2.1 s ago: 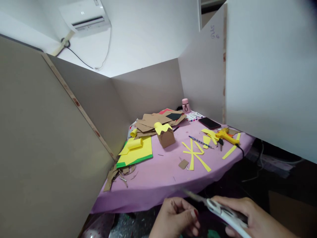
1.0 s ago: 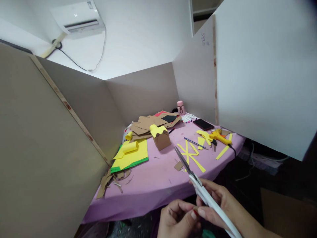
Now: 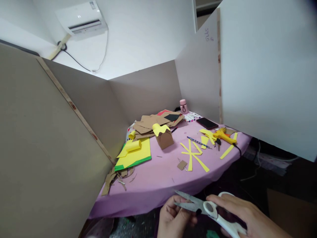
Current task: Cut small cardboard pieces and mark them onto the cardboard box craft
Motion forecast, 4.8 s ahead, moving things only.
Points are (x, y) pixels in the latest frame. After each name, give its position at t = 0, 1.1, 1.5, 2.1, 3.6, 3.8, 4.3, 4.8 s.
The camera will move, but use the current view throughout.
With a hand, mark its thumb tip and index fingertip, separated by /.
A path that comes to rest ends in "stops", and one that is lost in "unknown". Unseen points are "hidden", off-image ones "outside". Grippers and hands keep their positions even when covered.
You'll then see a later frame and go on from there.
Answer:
white-handled scissors: (211, 210) (212, 211) (213, 210) (211, 199) (194, 185) (199, 182) (195, 184) (201, 183)
small round cardboard piece: hidden hidden hidden (187, 199) (194, 206) (191, 201) (195, 206) (189, 202)
left hand: (193, 203)/(189, 208) (196, 208)/(193, 213) (194, 207)/(192, 212) (189, 198)/(186, 202) (193, 202)/(192, 209) (192, 201)/(188, 205) (194, 204)/(193, 206) (191, 202)/(185, 208)
right hand: (230, 230)/(203, 204) (229, 231)/(205, 209) (229, 228)/(207, 209) (217, 223)/(202, 195) (193, 211)/(183, 187) (191, 205)/(184, 182) (193, 208)/(183, 182) (199, 204)/(189, 180)

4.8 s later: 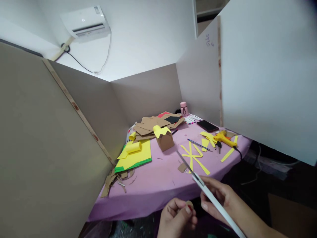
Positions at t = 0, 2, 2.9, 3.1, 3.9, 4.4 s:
white-handled scissors: (202, 185) (209, 212) (210, 211) (210, 211) (200, 188) (198, 186)
small round cardboard piece: (190, 205) hidden hidden hidden (195, 207) (196, 210)
left hand: (192, 205)/(186, 210) (191, 207)/(188, 207) (192, 207)/(188, 208) (192, 207)/(188, 208) (197, 206)/(194, 210) (196, 206)/(195, 213)
right hand: (200, 207)/(190, 182) (222, 232)/(203, 210) (228, 226)/(205, 204) (227, 226)/(204, 205) (194, 213)/(186, 188) (197, 214)/(187, 189)

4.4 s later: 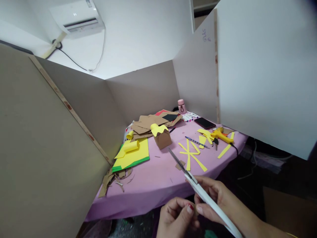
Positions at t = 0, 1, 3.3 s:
white-handled scissors: (195, 184) (197, 183) (201, 182)
right hand: (193, 213)/(184, 187) (190, 207)/(184, 180) (192, 203)/(187, 179)

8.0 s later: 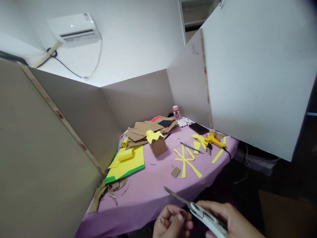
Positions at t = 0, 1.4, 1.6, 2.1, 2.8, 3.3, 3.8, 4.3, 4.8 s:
white-handled scissors: (199, 211) (199, 192) (199, 194) (197, 176) (197, 166) (195, 161) (193, 160) (189, 159) (189, 159)
small round cardboard piece: hidden (185, 215) (183, 211) (176, 207) (167, 181) (167, 169) (148, 153) (149, 151) (156, 147)
right hand: outside/(189, 213) (195, 220)/(187, 196) (197, 223)/(188, 198) (205, 189)/(194, 175) (199, 171)/(197, 164) (198, 165)/(196, 158) (186, 154)/(184, 148) (159, 143)/(157, 138) (159, 146)/(155, 139)

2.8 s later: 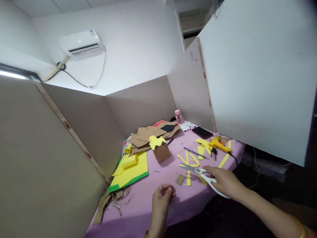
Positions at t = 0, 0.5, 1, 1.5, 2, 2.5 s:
white-handled scissors: (202, 173) (199, 167) (197, 166) (194, 165) stops
small round cardboard piece: (171, 188) (171, 175) (151, 160) (152, 158) (158, 153) (157, 152)
left hand: (173, 183)/(172, 188) (171, 173)/(171, 173) (150, 158)/(151, 157) (153, 157)/(153, 158) (158, 155)/(159, 153) (155, 152)/(146, 149)
right hand: (205, 178)/(202, 170) (203, 171)/(200, 164) (190, 160)/(187, 154) (162, 149)/(160, 143) (162, 152)/(158, 144) (160, 150)/(159, 139)

